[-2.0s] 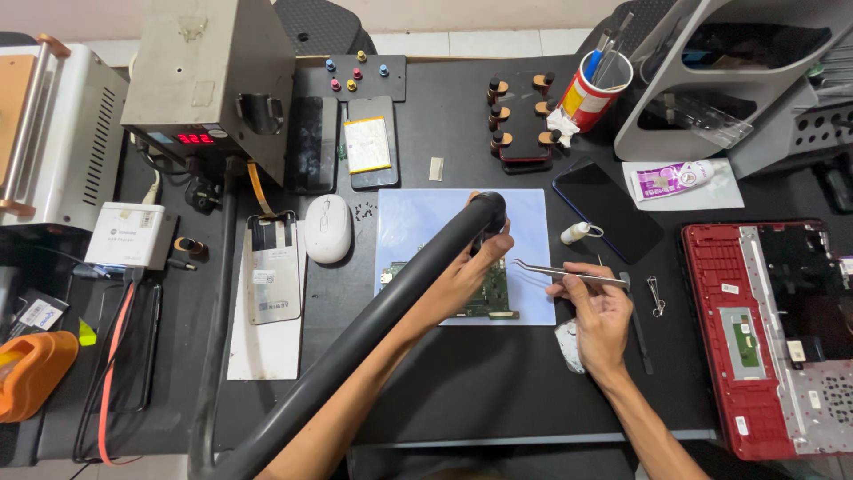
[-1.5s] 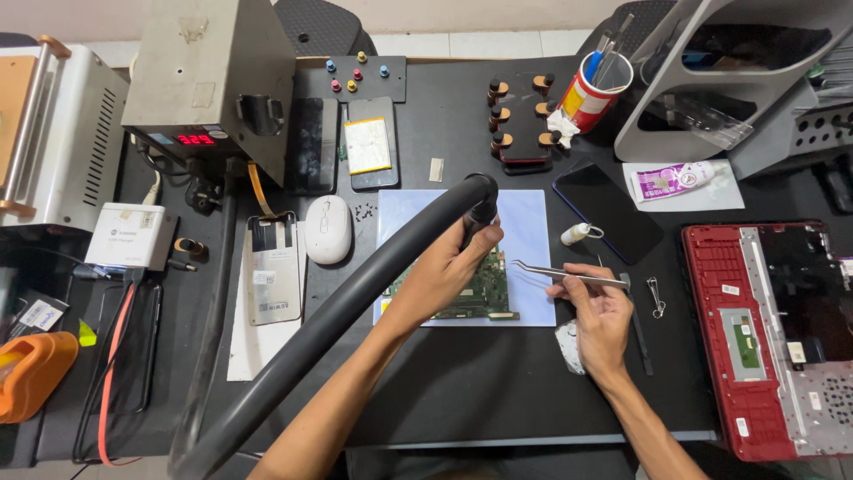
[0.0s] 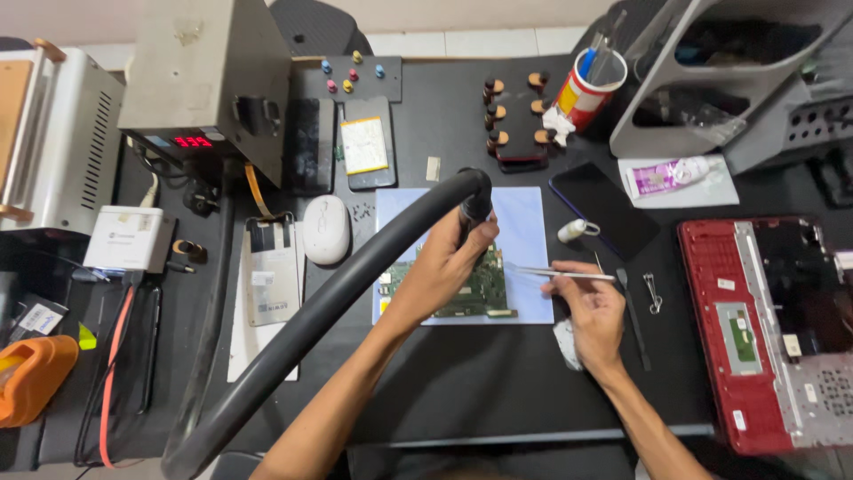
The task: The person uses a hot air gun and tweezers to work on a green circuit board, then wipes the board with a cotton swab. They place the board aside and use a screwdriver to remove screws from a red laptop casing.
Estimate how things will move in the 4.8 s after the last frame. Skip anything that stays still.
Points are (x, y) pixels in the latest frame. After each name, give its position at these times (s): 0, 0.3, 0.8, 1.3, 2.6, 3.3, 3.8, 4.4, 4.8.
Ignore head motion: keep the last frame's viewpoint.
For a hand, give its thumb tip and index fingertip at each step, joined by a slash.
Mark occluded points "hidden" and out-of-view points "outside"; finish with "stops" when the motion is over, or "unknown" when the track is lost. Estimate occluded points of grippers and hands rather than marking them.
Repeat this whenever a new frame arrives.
curved metal tweezers: (562, 273) (551, 261) (539, 257) stops
left hand: (494, 225)/(492, 226) (486, 217)/(490, 220) (478, 214)/(483, 216) (488, 222)/(492, 224) stops
right hand: (559, 279)/(555, 267) (546, 269)/(542, 260) (537, 266)/(533, 255) stops

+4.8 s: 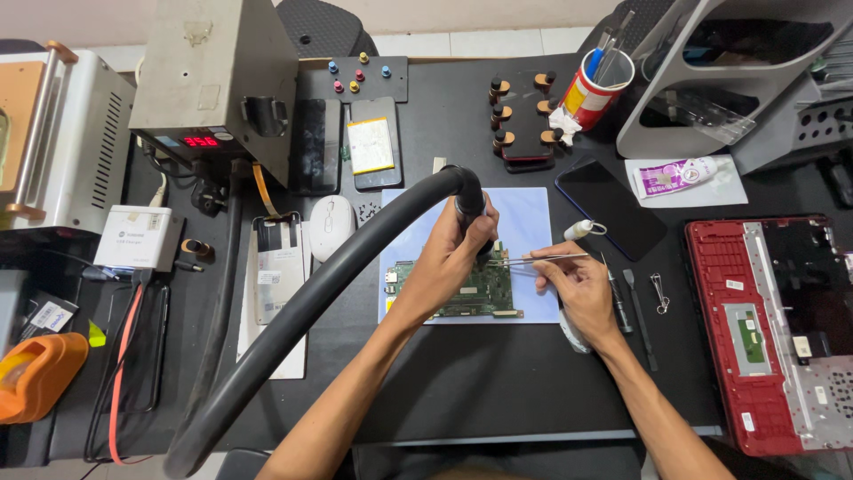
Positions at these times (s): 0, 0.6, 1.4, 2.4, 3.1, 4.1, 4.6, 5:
curved metal tweezers: (538, 259) (538, 258) (538, 258) (614, 195) (602, 198) (558, 259) stops
left hand: (490, 218)/(493, 218) (489, 221)/(492, 216) (488, 219)/(492, 217) (476, 208)/(483, 202) (473, 212)/(482, 208) (489, 215)/(489, 220) stops
right hand: (538, 265)/(532, 257) (538, 265)/(533, 257) (538, 266)/(532, 257) (616, 200)/(615, 190) (602, 206)/(597, 195) (555, 265)/(553, 258) stops

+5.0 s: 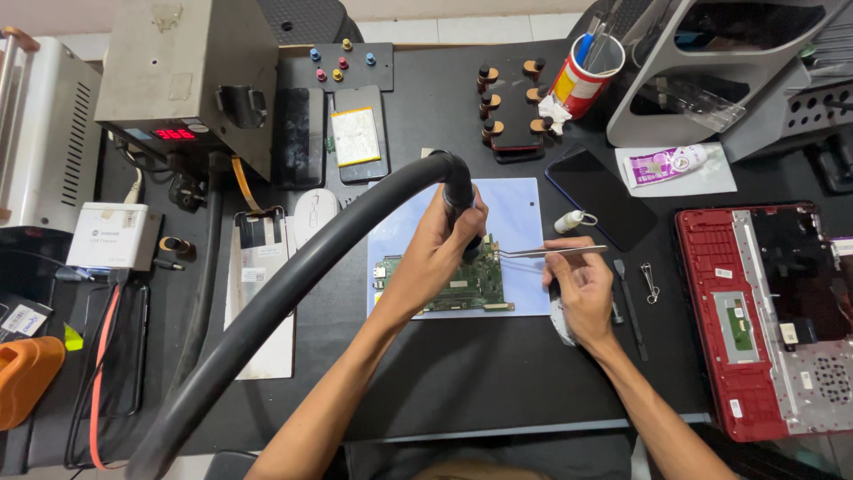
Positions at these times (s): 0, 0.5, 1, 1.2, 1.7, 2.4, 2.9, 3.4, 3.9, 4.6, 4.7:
hot air gun with black hose: (460, 196) (459, 195) (457, 192) (458, 192) (457, 192) (458, 195) (459, 196) (450, 193) (422, 179) stops
curved metal tweezers: (552, 251) (545, 255) (528, 252) (527, 251) (527, 251) (526, 251) (526, 252) (528, 251) (606, 194) (583, 193) (583, 192)
left hand: (480, 210)/(481, 215) (479, 210)/(480, 210) (476, 209)/(479, 209) (476, 207)/(479, 210) (477, 207)/(480, 212) (477, 210)/(480, 210) (478, 211)/(480, 215) (470, 207)/(475, 204) (431, 183)/(446, 177) (438, 188)/(450, 184) (437, 189)/(449, 185)
right hand: (549, 256)/(546, 247) (541, 262)/(542, 251) (527, 261)/(524, 248) (526, 260)/(524, 249) (526, 259)/(523, 249) (527, 258)/(523, 249) (527, 260)/(522, 250) (529, 257)/(524, 249) (608, 201)/(610, 188) (577, 201)/(578, 189) (578, 198)/(579, 187)

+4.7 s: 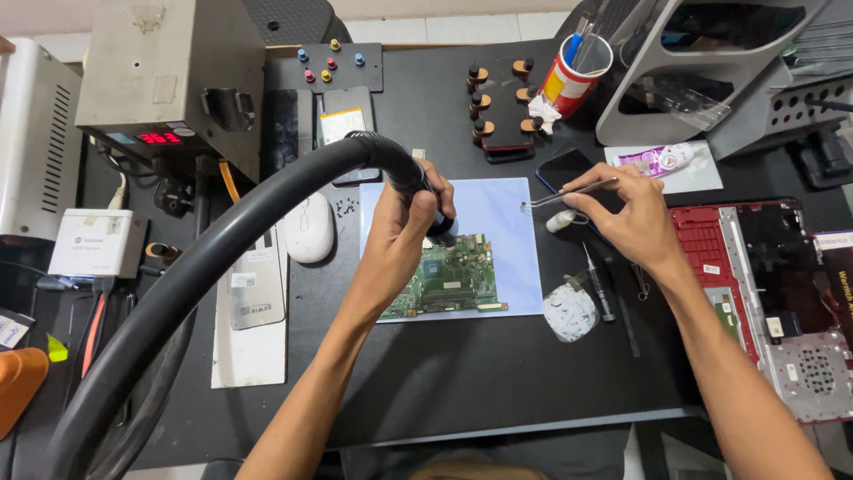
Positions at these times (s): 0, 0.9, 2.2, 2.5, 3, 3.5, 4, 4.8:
hot air gun with black hose: (412, 185) (416, 189) (453, 205) (463, 212) (438, 192) (462, 213) (472, 209) (464, 210)
curved metal tweezers: (573, 193) (574, 185) (530, 292) (566, 277) stops
left hand: (430, 195)/(441, 190) (432, 196)/(444, 192) (473, 218)/(478, 210) (484, 223)/(489, 214) (453, 197)/(464, 203) (482, 223)/(487, 215) (494, 227)/(492, 226) (487, 226)/(487, 219)
right hand: (569, 200)/(569, 188) (567, 195)/(569, 183) (530, 297)/(527, 287) (565, 283)/(566, 272) stops

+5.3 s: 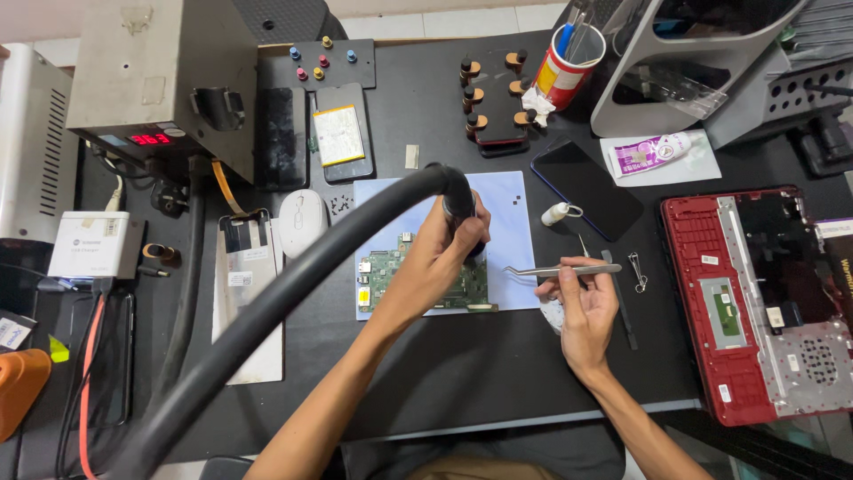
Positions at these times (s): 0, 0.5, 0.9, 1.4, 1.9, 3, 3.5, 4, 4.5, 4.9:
curved metal tweezers: (564, 271) (564, 270) (557, 271) (532, 254) stops
right hand: (565, 271)/(562, 261) (564, 271)/(563, 261) (555, 274)/(555, 264) (531, 259)/(529, 251) stops

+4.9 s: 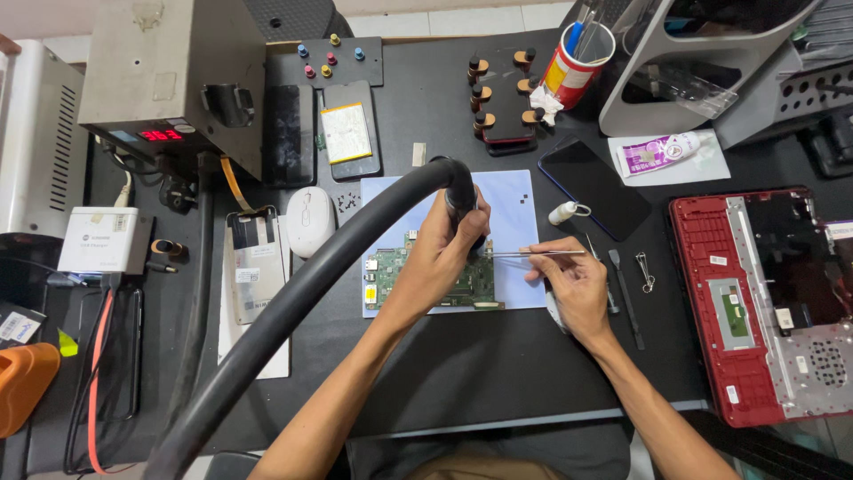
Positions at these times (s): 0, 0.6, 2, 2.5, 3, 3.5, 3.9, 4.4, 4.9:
hot air gun with black hose: (461, 199) (460, 203) (459, 202) (450, 196) (443, 190) (447, 194) (449, 192) (460, 198) (459, 196)
curved metal tweezers: (537, 253) (537, 252) (534, 257) (537, 253) (618, 173) (583, 160) (581, 163) (672, 154) (539, 255)
tiny black chip: hidden hidden hidden hidden (544, 179) (528, 175) stops
left hand: (482, 214)/(483, 211) (482, 214)/(486, 208) (482, 216)/(485, 210) (472, 211)/(477, 204) (464, 206)/(473, 198) (470, 208)/(475, 201) (473, 207)/(476, 201) (483, 214)/(486, 209) (482, 212)/(482, 206)
right hand: (536, 258)/(533, 251) (534, 258)/(533, 252) (533, 264)/(530, 255) (539, 258)/(537, 252) (617, 180)/(622, 171) (583, 168)/(582, 156) (581, 169)/(579, 156) (663, 157)/(670, 153) (538, 261)/(536, 251)

